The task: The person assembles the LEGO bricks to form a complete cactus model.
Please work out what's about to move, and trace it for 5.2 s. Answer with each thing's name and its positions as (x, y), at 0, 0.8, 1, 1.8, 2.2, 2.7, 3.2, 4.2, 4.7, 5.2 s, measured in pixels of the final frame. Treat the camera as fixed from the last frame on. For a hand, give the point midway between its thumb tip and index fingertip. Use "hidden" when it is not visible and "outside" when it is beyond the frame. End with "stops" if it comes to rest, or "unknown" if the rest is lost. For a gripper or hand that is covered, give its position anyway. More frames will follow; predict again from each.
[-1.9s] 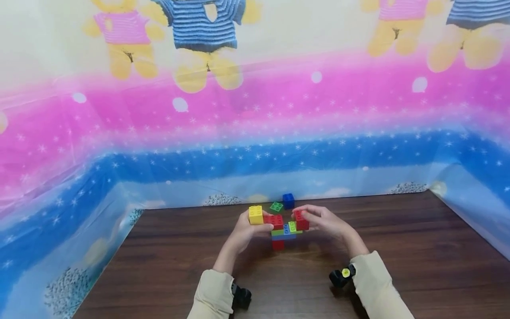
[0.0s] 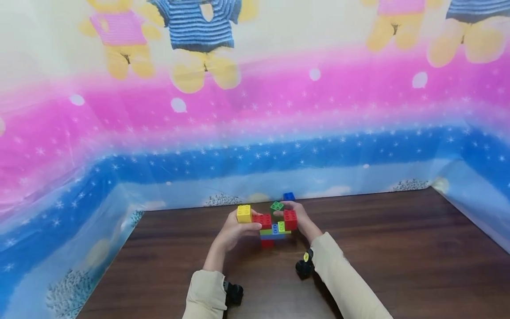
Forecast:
multicolored LEGO cactus model: (267, 230) (267, 231) (267, 230) (272, 232) (274, 233) stops
green square LEGO brick: (277, 207) (287, 208) (291, 207) (295, 195) (289, 198) (280, 207) (276, 212) stops
left hand: (254, 215) (254, 216) (254, 216) (260, 218) (262, 218) stops
right hand: (272, 204) (284, 206) (287, 205) (290, 189) (283, 192) (273, 202) (270, 206) stops

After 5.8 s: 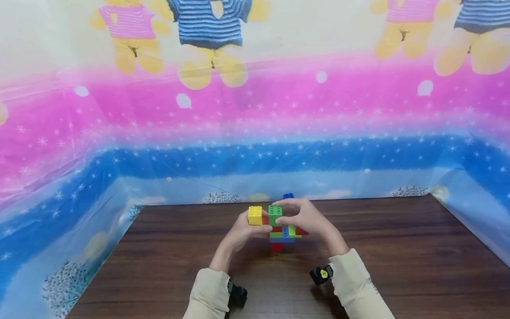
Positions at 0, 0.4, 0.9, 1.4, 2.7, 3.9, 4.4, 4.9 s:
right hand: (268, 210) (269, 211) (269, 212) (268, 212) (269, 212) (268, 211) (268, 211) (278, 201)

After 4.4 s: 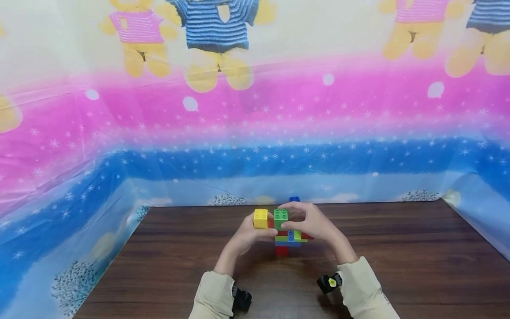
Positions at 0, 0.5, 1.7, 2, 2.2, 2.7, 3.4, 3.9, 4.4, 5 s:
right hand: (274, 214) (284, 204) (303, 196) (297, 198) (294, 197) (290, 196) (289, 199) (290, 202) (290, 205) (289, 197)

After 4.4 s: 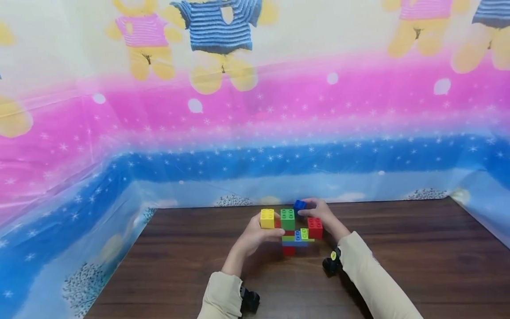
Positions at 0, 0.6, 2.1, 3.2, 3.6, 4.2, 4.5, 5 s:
dark blue square LEGO brick: (300, 206) (300, 202) (288, 207) stops
right hand: (295, 205) (295, 197) (282, 199) (278, 201) stops

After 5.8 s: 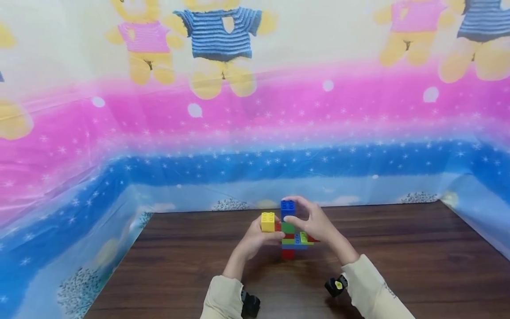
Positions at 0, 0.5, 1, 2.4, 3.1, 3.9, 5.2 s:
multicolored LEGO cactus model: (288, 241) (289, 240) (289, 239) (304, 234) (306, 237) (305, 231) (295, 225)
green square LEGO brick: (288, 228) (289, 227) (289, 225) (305, 213) (306, 215) (302, 210) (292, 208)
dark blue square LEGO brick: (288, 210) (289, 208) (289, 208) (306, 195) (306, 198) (301, 195) (290, 196)
left hand: (275, 223) (276, 222) (276, 221) (283, 209) (285, 212) (283, 212) (275, 212)
right hand: (278, 206) (279, 205) (279, 204) (299, 188) (299, 192) (302, 190) (306, 218)

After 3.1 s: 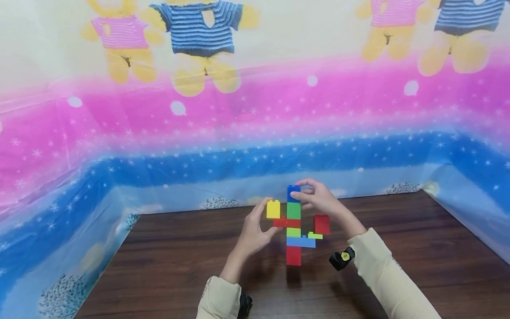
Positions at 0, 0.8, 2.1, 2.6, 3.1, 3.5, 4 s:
multicolored LEGO cactus model: (293, 232) (293, 227) (283, 221) (285, 220) (286, 226) (287, 231) (286, 238)
green square LEGO brick: (293, 211) (289, 206) (279, 205) (282, 204) (283, 212) (285, 217) (284, 224)
dark blue square LEGO brick: (293, 194) (288, 191) (277, 192) (280, 192) (282, 202) (283, 207) (283, 215)
left hand: (272, 209) (271, 209) (263, 209) (264, 208) (264, 216) (265, 220) (265, 227)
right hand: (287, 188) (289, 186) (293, 213) (295, 214) (295, 221) (297, 228) (296, 235)

